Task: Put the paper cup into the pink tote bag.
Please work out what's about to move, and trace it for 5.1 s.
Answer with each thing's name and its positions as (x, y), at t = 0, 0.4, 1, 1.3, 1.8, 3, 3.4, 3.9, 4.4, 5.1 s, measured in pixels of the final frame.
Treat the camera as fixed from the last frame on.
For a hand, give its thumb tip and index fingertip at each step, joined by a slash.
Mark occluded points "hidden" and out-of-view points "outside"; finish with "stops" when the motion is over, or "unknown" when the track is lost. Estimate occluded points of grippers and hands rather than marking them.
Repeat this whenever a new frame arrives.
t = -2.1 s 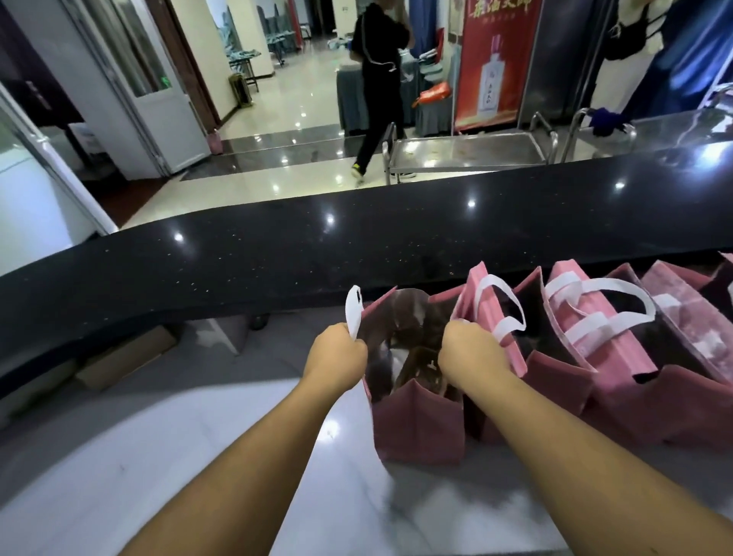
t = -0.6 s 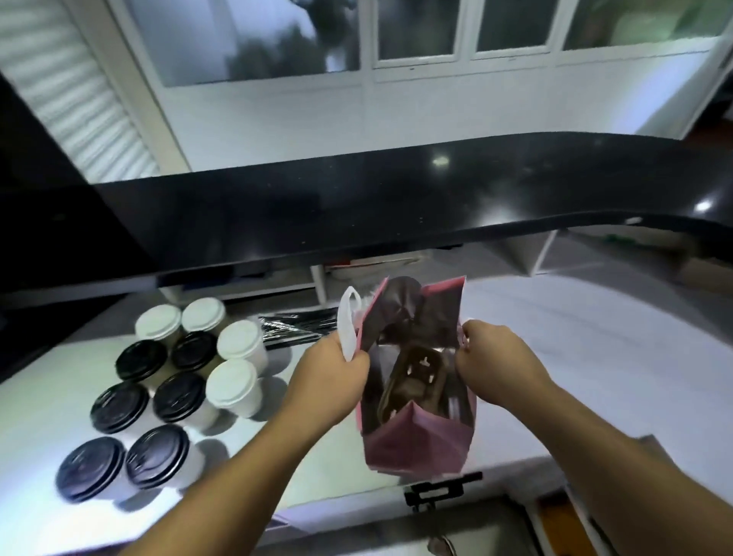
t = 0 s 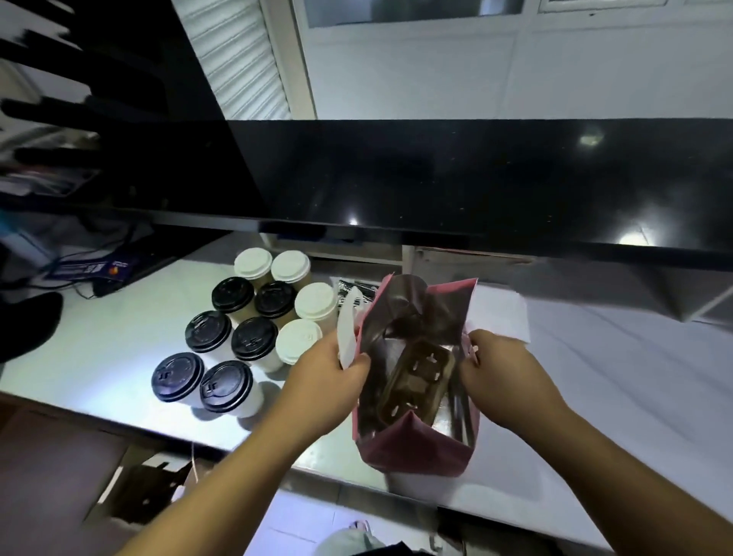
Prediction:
pink patterned tote bag: (416, 381) (404, 374) (407, 373) (402, 371) (408, 385) (413, 374) (406, 375) (404, 368) (405, 368) (411, 386)
paper cup with white lid: (300, 344) (300, 344) (306, 347) (271, 267) (434, 337) (441, 356) (427, 348) stops
paper cup with white lid: (317, 305) (317, 305) (317, 305) (317, 305) (317, 305) (317, 305) (317, 305) (317, 300) (322, 280) (431, 335)
left hand: (363, 354)/(376, 337) (295, 291)/(307, 296) (311, 361)/(299, 323) (281, 302)/(264, 236) (431, 363)/(451, 303) (421, 363)/(437, 330) (445, 306)/(448, 299) (318, 327)/(321, 284) (319, 301)/(322, 255) (414, 358)/(451, 301)
right hand: (466, 353)/(463, 350) (456, 350)/(459, 357) (457, 352)/(456, 357) (455, 347)/(457, 357) (464, 352)/(469, 371) (477, 354)/(487, 373) (466, 344)/(473, 366) (460, 345)/(459, 361) (461, 347)/(471, 367) (469, 347)/(478, 370)

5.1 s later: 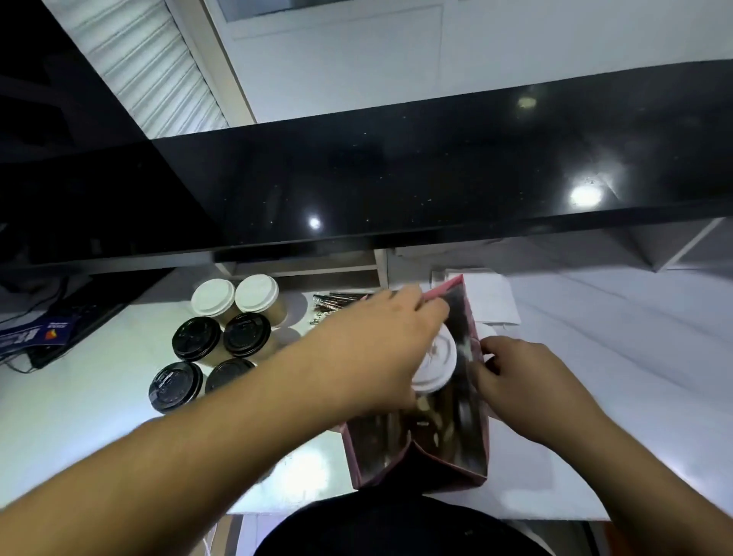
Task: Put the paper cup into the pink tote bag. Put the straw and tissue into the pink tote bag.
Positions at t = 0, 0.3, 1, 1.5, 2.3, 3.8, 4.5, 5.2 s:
pink patterned tote bag: (418, 413) (417, 395) (405, 385) (403, 379) (407, 387) (410, 382) (416, 397) (453, 384)
paper cup with white lid: (432, 359) (439, 407) (440, 430) (437, 433) (449, 425) stops
wrapped black straw: hidden hidden hidden hidden (356, 299) (346, 247) (441, 372) hidden
left hand: (418, 387)/(446, 315) (427, 421)/(442, 370) (426, 444)/(451, 387) (424, 432)/(446, 390) (333, 305)/(344, 302) (315, 275)/(320, 273) (428, 365)/(425, 372) (430, 246)/(418, 262)
right hand: (472, 356)/(486, 380) (480, 361)/(496, 383) (479, 359)/(488, 378) (471, 357)/(482, 377) (470, 363)/(486, 384) (471, 352)/(480, 376) (483, 350)/(486, 371) (524, 347)/(529, 369)

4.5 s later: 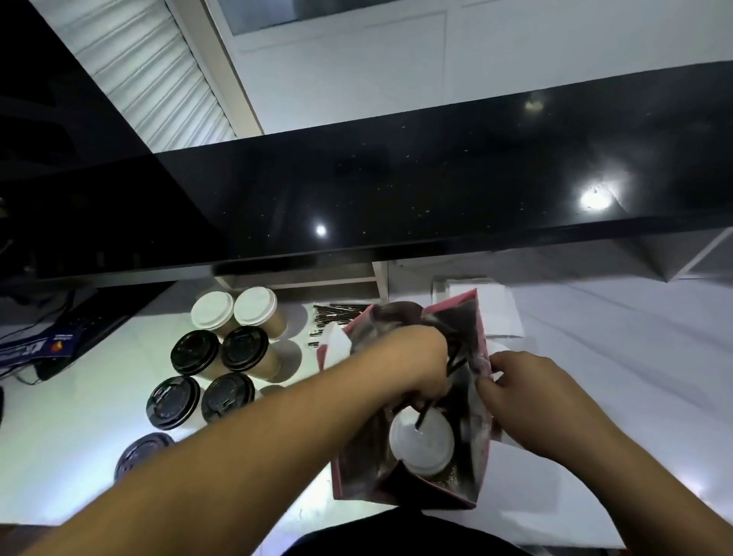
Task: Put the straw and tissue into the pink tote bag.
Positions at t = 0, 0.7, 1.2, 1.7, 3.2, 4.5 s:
pink patterned tote bag: (410, 418) (449, 404) (467, 388) (467, 372) (464, 385) (466, 411)
white tissue: hidden hidden (478, 294) (487, 300) (462, 284) (497, 409)
left hand: (423, 384)/(419, 391) (422, 262)/(410, 279) (436, 303)/(440, 305) (463, 299)/(471, 284) (438, 284)/(445, 283) (458, 357)/(466, 359)
right hand: (480, 369)/(483, 391) (523, 367)/(528, 390) (540, 373)/(550, 402) (536, 376)/(566, 397) (540, 379)/(559, 401) (539, 371)/(554, 399)

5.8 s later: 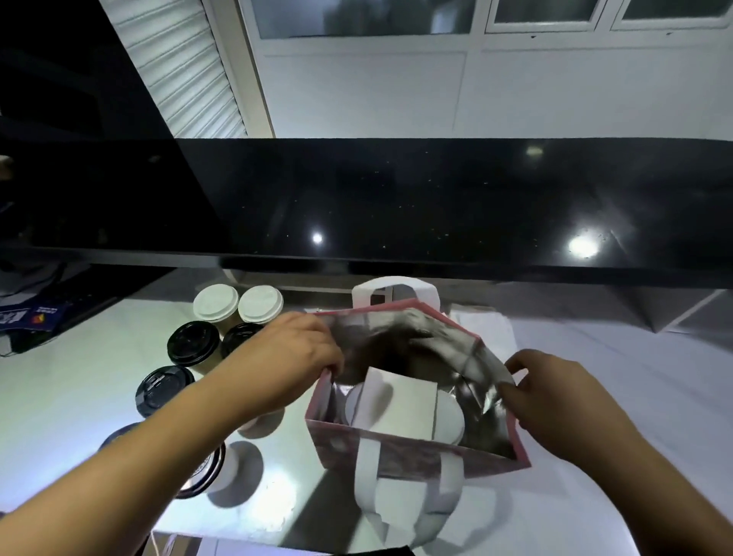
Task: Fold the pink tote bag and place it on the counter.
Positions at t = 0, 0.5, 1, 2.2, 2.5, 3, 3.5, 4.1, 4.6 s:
pink patterned tote bag: (412, 401) (400, 393) (402, 395) (411, 401) (412, 403) (413, 405) (410, 402) stops
left hand: (327, 370)/(338, 374) (332, 435)/(337, 377) (346, 417)/(316, 318) (348, 368)/(359, 351) (343, 364)/(360, 353) (336, 364)/(366, 347) (339, 357)/(369, 344) (342, 364)/(364, 352) (335, 360)/(358, 350)
right hand: (497, 377)/(501, 374) (473, 393)/(473, 385) (466, 419)/(461, 346) (477, 389)/(482, 358) (479, 381)/(478, 343) (488, 369)/(485, 361) (478, 384)/(479, 366) (462, 396)/(464, 374) (479, 381)/(471, 365)

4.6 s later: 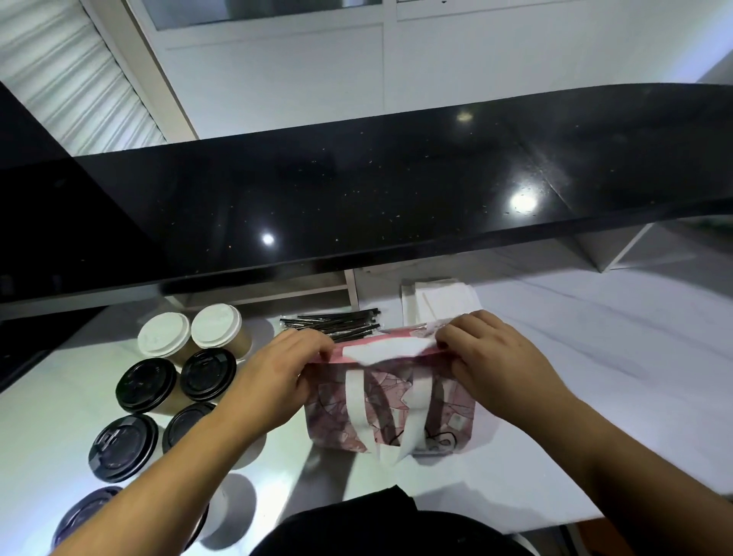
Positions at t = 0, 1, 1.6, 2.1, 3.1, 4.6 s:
pink patterned tote bag: (392, 394) (392, 391) (392, 397) (392, 395) (391, 395) (370, 404)
left hand: (308, 370)/(330, 356) (330, 372)/(334, 359) (377, 354)/(386, 328) (364, 361)/(368, 346) (373, 363)/(373, 355) (257, 360)/(288, 331)
right hand: (457, 358)/(447, 344) (450, 352)/(456, 341) (404, 348)/(395, 334) (436, 353)/(430, 333) (442, 344)/(431, 332) (410, 370)/(387, 344)

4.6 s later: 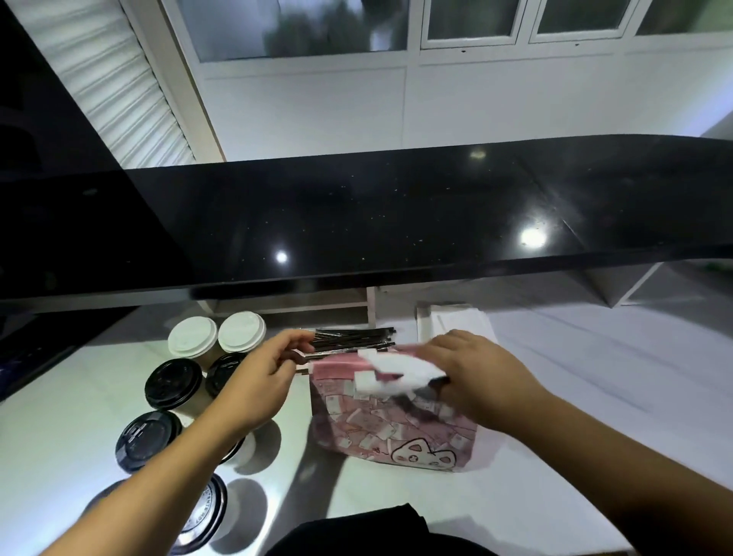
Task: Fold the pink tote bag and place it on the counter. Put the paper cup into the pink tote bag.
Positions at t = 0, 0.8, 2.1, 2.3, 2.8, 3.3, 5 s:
pink patterned tote bag: (394, 410) (383, 269) (256, 163) (249, 161) (270, 170) hidden hidden
left hand: (284, 364)/(317, 338) (268, 357)/(282, 260) (240, 213)/(215, 175) (236, 227)/(222, 186) (437, 332)/(450, 303) outside unknown
right hand: (430, 382)/(409, 356) (380, 58)/(413, 108) (238, 82)/(249, 45) (305, 132)/(313, 100) (491, 352)/(500, 329) outside unknown

